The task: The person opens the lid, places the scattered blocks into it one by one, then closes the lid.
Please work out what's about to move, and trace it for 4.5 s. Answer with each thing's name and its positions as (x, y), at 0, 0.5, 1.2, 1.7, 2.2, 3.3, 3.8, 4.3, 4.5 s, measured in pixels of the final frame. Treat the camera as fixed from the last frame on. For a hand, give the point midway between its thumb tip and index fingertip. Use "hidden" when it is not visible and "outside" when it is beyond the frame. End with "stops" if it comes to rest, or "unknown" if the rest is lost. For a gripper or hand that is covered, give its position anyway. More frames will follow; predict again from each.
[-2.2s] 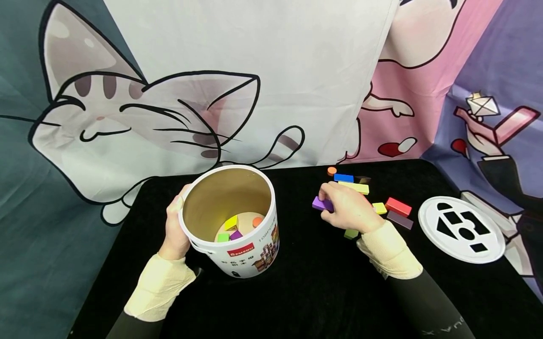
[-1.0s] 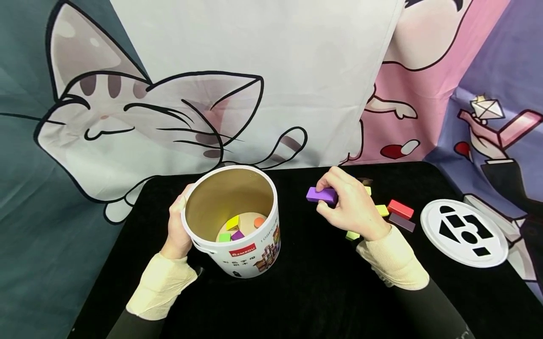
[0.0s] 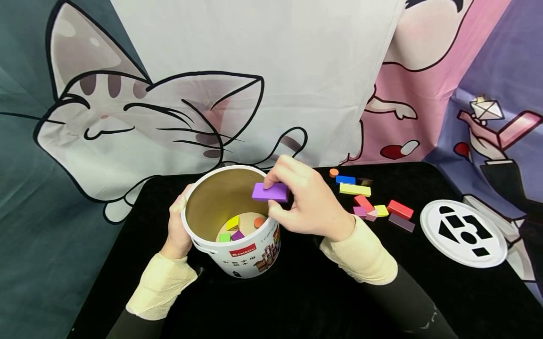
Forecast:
purple rectangular block: (270, 192) (242, 198) hidden hidden hidden hidden hidden hidden hidden
right hand: (271, 195) (243, 202) (217, 203) (227, 208) (271, 205) (339, 228) (349, 237) stops

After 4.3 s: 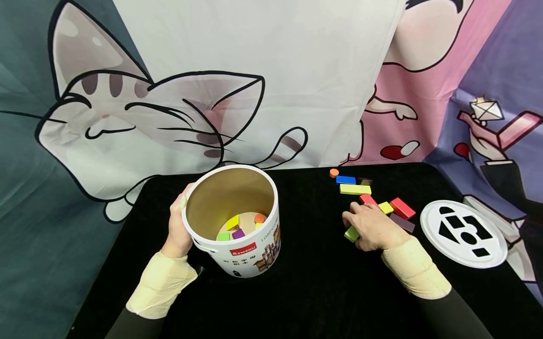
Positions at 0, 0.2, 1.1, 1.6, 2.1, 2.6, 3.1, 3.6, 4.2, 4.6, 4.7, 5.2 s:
light green rectangular block: (352, 233) (351, 233) (346, 226) (335, 207) (316, 188) (288, 174) (263, 175) (244, 183) (244, 209) (244, 224) stops
right hand: (354, 236) (353, 237) (347, 231) (335, 209) (313, 190) (285, 171) (258, 172) (239, 180) (223, 187) (230, 197) (234, 196) (275, 192)

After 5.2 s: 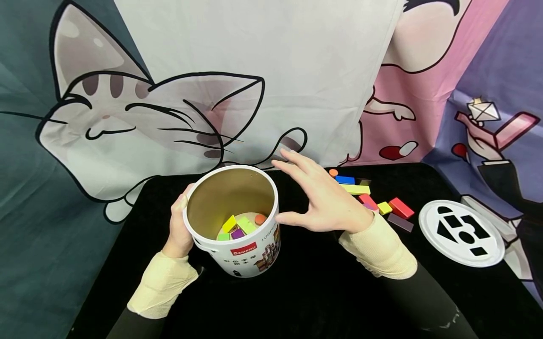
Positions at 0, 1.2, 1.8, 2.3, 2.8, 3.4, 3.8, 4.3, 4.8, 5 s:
magenta cube block: hidden (363, 210) (360, 212) (343, 219) (335, 221) (331, 210) (324, 196) (310, 177) (292, 174) (285, 175)
right hand: (276, 192) (358, 209) (360, 216) (342, 222) (334, 224) (329, 211) (323, 197) (309, 178) (290, 174) (282, 175)

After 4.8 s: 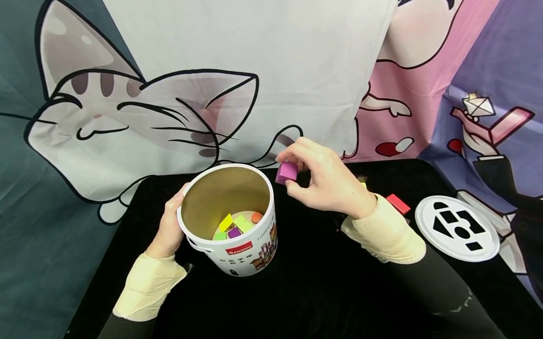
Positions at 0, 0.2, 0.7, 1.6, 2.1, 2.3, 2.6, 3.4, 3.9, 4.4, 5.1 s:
magenta cube block: (287, 173) (280, 174) (262, 180) (243, 183) hidden hidden hidden hidden hidden hidden hidden
right hand: (285, 172) (277, 174) (257, 177) (237, 181) (221, 190) (230, 197) (256, 192) (329, 206) (340, 229) stops

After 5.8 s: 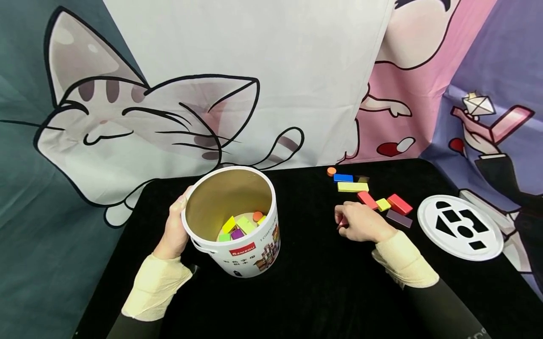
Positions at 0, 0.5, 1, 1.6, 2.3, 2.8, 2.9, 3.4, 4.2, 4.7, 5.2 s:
pink triangular block: (341, 224) (328, 204) (297, 179) (258, 185) (242, 190) (238, 192) (235, 197) (236, 234) stops
right hand: (340, 228) (326, 209) (291, 183) (254, 189) (240, 195) (234, 194) (228, 192) (223, 194) (269, 185) (325, 189) (352, 200)

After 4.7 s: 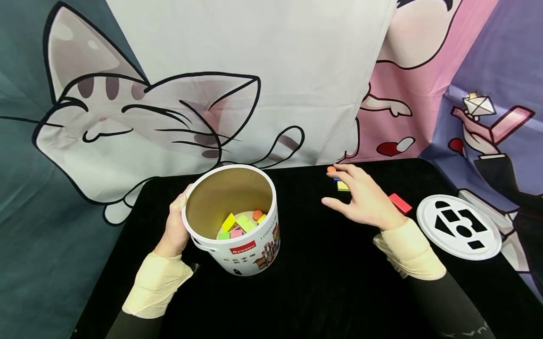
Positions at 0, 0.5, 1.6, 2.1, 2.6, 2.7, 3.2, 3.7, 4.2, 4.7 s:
red rectangular block: (367, 201) (367, 201) (361, 200) (357, 206) (355, 208) (353, 207) (347, 200) (333, 189) (302, 179) (267, 180)
right hand: (326, 188) (352, 199) (366, 204) (361, 210) (356, 212) (354, 211) (348, 205) (332, 193) (303, 181) (270, 181)

